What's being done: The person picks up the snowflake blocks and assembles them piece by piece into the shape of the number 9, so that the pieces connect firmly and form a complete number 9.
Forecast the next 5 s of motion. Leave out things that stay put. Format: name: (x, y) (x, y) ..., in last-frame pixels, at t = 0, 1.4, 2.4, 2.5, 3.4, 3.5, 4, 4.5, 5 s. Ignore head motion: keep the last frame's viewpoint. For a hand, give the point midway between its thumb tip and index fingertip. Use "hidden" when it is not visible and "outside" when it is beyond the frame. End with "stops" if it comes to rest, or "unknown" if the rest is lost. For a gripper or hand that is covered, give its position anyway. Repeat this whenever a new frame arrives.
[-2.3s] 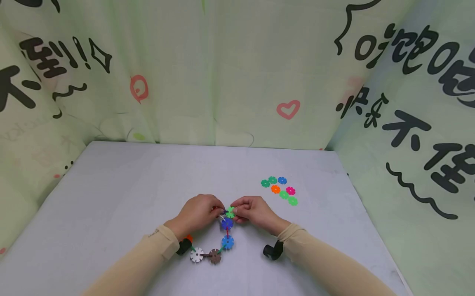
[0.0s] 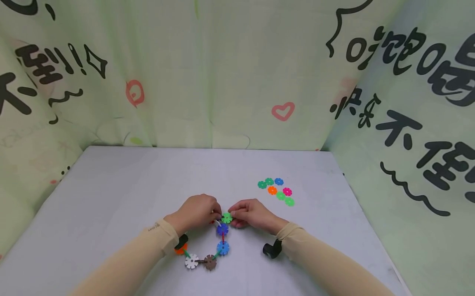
light green snowflake block: (289, 201) (291, 201) (236, 216) (236, 216) (236, 219) (235, 218) (233, 214) stops
right hand: (237, 212) (297, 202) (244, 217) (244, 217) (245, 219) (244, 219) (240, 215) stops

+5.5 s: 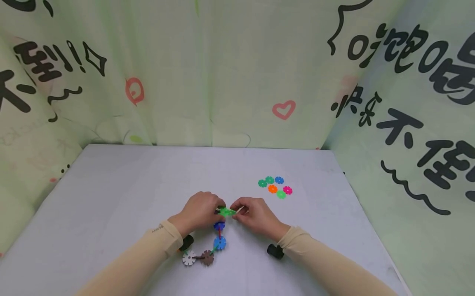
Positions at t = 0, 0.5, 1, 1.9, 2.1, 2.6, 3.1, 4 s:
light green snowflake block: (281, 194) (281, 194) (281, 194) (250, 213) (241, 214) (240, 212) (239, 213) (237, 214)
right hand: (239, 212) (276, 201) (287, 194) (259, 209) (250, 211) stops

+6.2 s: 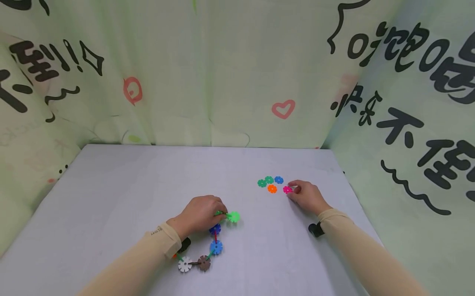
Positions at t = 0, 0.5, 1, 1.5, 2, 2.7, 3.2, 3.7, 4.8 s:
pink snowflake block: (288, 190) (288, 192) (250, 215) (242, 219) stops
right hand: (293, 189) (293, 193) (259, 216) (250, 220) stops

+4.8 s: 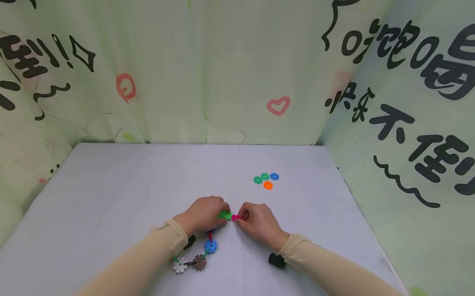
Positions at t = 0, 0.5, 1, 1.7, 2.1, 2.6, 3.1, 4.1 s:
pink snowflake block: (236, 217) (235, 217) (234, 215) (234, 215) (232, 219) (229, 221) stops
right hand: (244, 218) (243, 218) (242, 217) (240, 216) (241, 221) (248, 222) (268, 202) (280, 186)

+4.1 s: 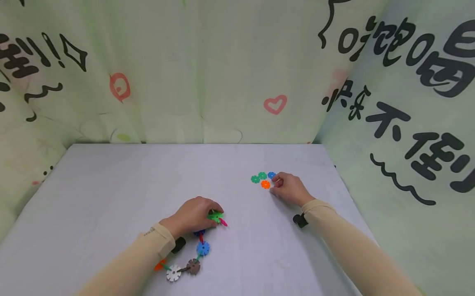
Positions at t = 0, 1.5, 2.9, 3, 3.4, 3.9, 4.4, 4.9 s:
orange snowflake block: (266, 184) (236, 224) (230, 227) stops
right hand: (277, 185) (245, 221) (239, 223) (239, 223) (239, 222) stops

